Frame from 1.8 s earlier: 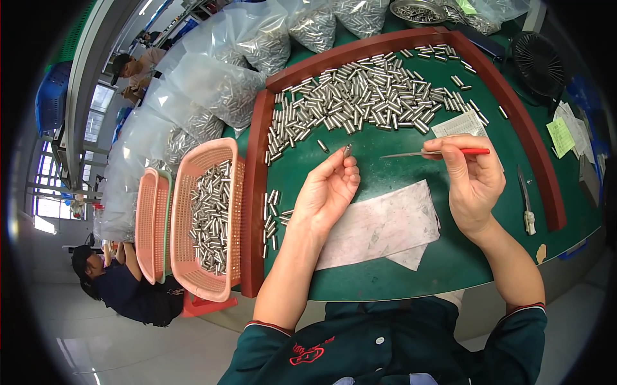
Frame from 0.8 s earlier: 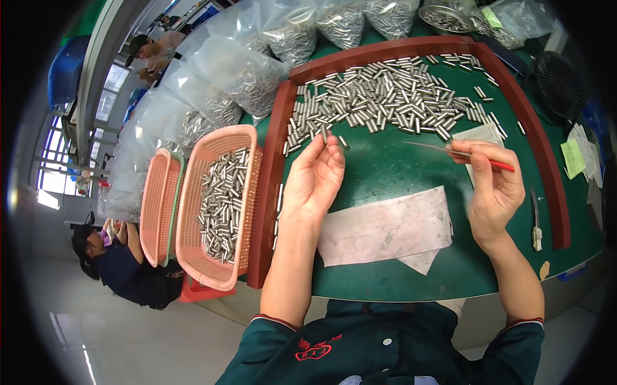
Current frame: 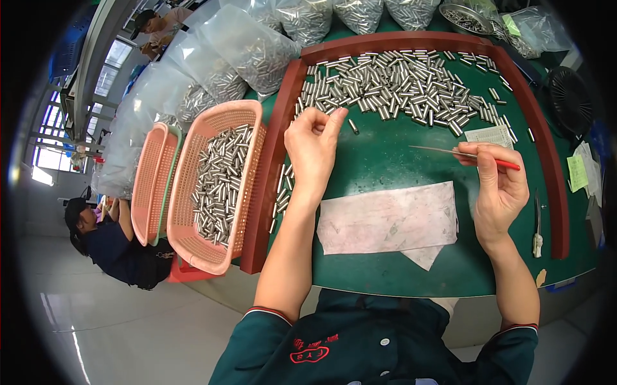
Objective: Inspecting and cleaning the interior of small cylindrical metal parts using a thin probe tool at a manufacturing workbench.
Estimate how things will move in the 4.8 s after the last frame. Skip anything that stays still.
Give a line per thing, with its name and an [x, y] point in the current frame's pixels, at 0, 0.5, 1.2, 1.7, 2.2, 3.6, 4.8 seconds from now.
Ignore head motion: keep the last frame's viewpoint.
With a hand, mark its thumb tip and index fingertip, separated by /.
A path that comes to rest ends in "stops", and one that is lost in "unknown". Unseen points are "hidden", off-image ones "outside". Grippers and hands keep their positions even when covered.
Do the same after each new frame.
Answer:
red-handled needle file: [466, 155] [466, 157] [459, 184] [450, 184] [443, 184] [462, 175] [455, 184]
small metal cylinder: [353, 126] [368, 136] [393, 154] [400, 159] [401, 153] [395, 146] [394, 149]
left hand: [338, 114]/[329, 127] [346, 126]/[342, 120] [382, 146]/[376, 151] [391, 154]/[385, 158] [395, 155]/[388, 156] [390, 151]/[387, 144] [389, 155]/[387, 149]
right hand: [479, 155]/[477, 148] [476, 157]/[474, 150] [447, 196]/[464, 183] [434, 193]/[452, 185] [431, 193]/[446, 184] [456, 183]/[469, 177] [449, 185]/[459, 183]

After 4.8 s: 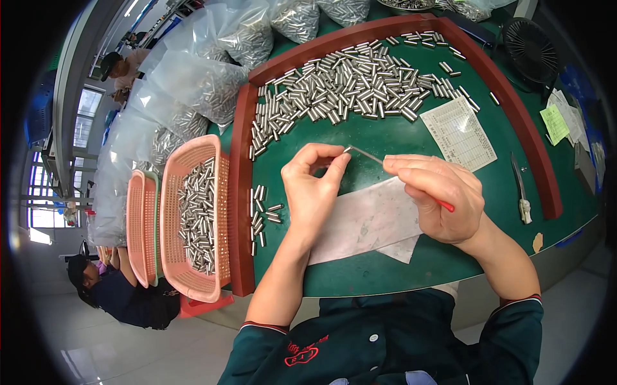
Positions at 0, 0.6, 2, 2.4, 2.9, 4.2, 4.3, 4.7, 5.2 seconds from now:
red-handled needle file: [403, 173] [417, 158] [421, 159] [412, 168] [403, 169] [408, 168] [403, 176] [408, 175] [399, 169]
small metal cylinder: [346, 150] [351, 153] [355, 156] [359, 159] [348, 149] [346, 149] [348, 150] [358, 150] [343, 147]
left hand: [344, 157]/[340, 152] [345, 155]/[349, 147] [346, 157]/[351, 155] [351, 159]/[354, 154] [341, 151]/[341, 148] [334, 151]/[344, 149] [336, 152]/[345, 152] [342, 152]/[345, 151] [335, 149]/[339, 144]
right hand: [398, 176]/[405, 171] [413, 156]/[421, 151] [417, 159]/[423, 151] [399, 170]/[409, 160] [393, 178]/[407, 170] [401, 175]/[413, 167] [397, 180]/[408, 173] [395, 187]/[417, 174] [392, 178]/[403, 168]

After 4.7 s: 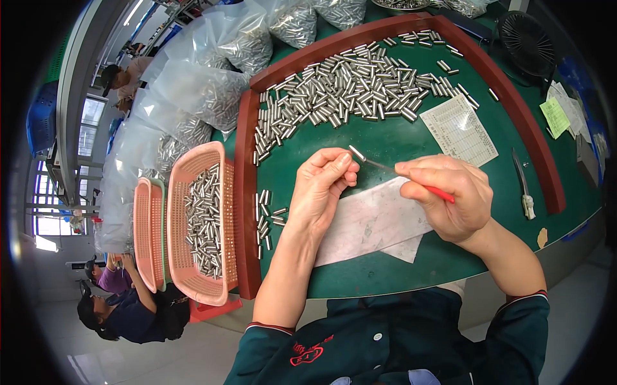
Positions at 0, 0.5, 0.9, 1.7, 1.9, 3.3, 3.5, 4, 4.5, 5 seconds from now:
red-handled needle file: [407, 176] [399, 171] [406, 174] [403, 174] [400, 174] [407, 149] stops
small metal cylinder: [357, 153] [344, 151] [344, 154] [299, 237] hidden [312, 303] stops
left hand: [343, 155]/[346, 154] [337, 153]/[340, 148] [335, 152]/[336, 149] [293, 240]/[290, 237] [305, 240]/[299, 240] [302, 300]/[310, 305] stops
right hand: [395, 189]/[415, 174] [392, 179]/[402, 169] [398, 186]/[414, 169] [413, 172]/[413, 161] [409, 170]/[409, 162] [433, 137]/[423, 137] stops

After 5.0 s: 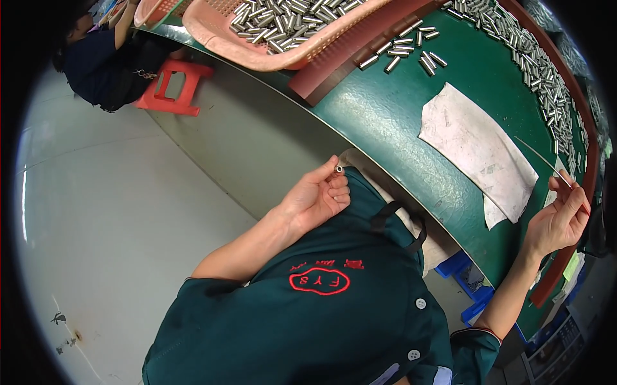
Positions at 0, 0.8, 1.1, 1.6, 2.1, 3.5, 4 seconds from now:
small metal cylinder: [339, 169] [529, 92] [516, 84] [521, 93] [526, 98] hidden hidden
left hand: [334, 158]/[333, 171] [531, 81]/[530, 90] [514, 68]/[516, 79] [525, 89]/[524, 87] [526, 99]/[529, 83] [481, 35]/[484, 35] [477, 35]/[473, 29]

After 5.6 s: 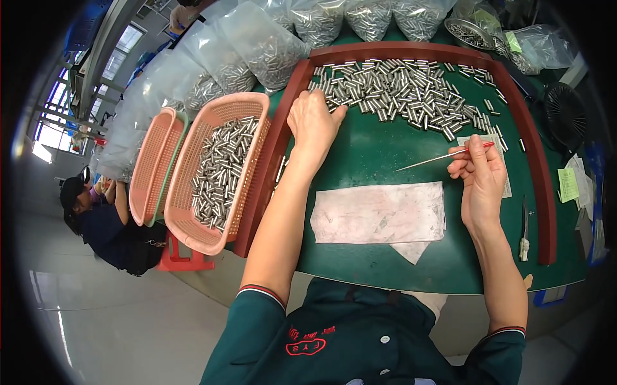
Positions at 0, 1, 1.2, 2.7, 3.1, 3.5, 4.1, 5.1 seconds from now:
red-handled needle file: hidden [442, 177] [440, 177] [437, 187] [442, 179] [443, 181] [438, 182] [423, 195]
small metal cylinder: hidden [390, 155] [391, 157] [387, 151] [386, 153] [394, 157] hidden [369, 137]
left hand: [336, 111]/[319, 105] [387, 162]/[382, 148] [389, 165]/[384, 151] [382, 157]/[381, 152] [377, 151]/[381, 151] [384, 156]/[389, 154] unknown

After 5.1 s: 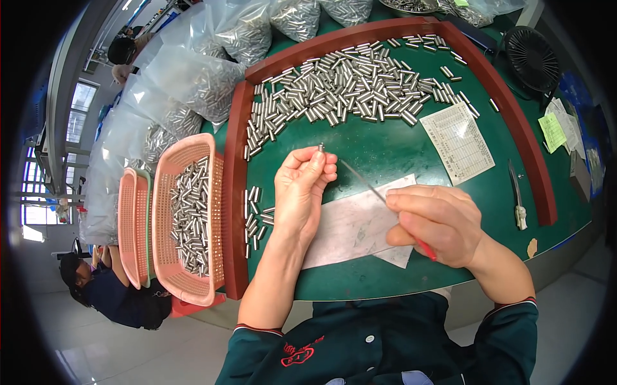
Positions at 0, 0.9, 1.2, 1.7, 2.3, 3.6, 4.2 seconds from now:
red-handled needle file: [389, 205] [407, 191] [395, 183] [411, 182] [411, 184] [408, 155] [402, 155]
small metal cylinder: [321, 148] [350, 163] [334, 156] [339, 163] [352, 169] [286, 227] [293, 245]
left hand: [318, 155]/[319, 151] [346, 168]/[345, 164] [327, 159]/[327, 156] [340, 168]/[332, 158] [348, 175]/[344, 169] [280, 233]/[274, 230] [298, 245]/[292, 246]
right hand: [388, 228]/[399, 215] [390, 214]/[411, 191] [388, 205]/[398, 188] [402, 195]/[418, 182] [395, 193]/[416, 180] [439, 141]/[425, 133] [432, 139]/[418, 130]

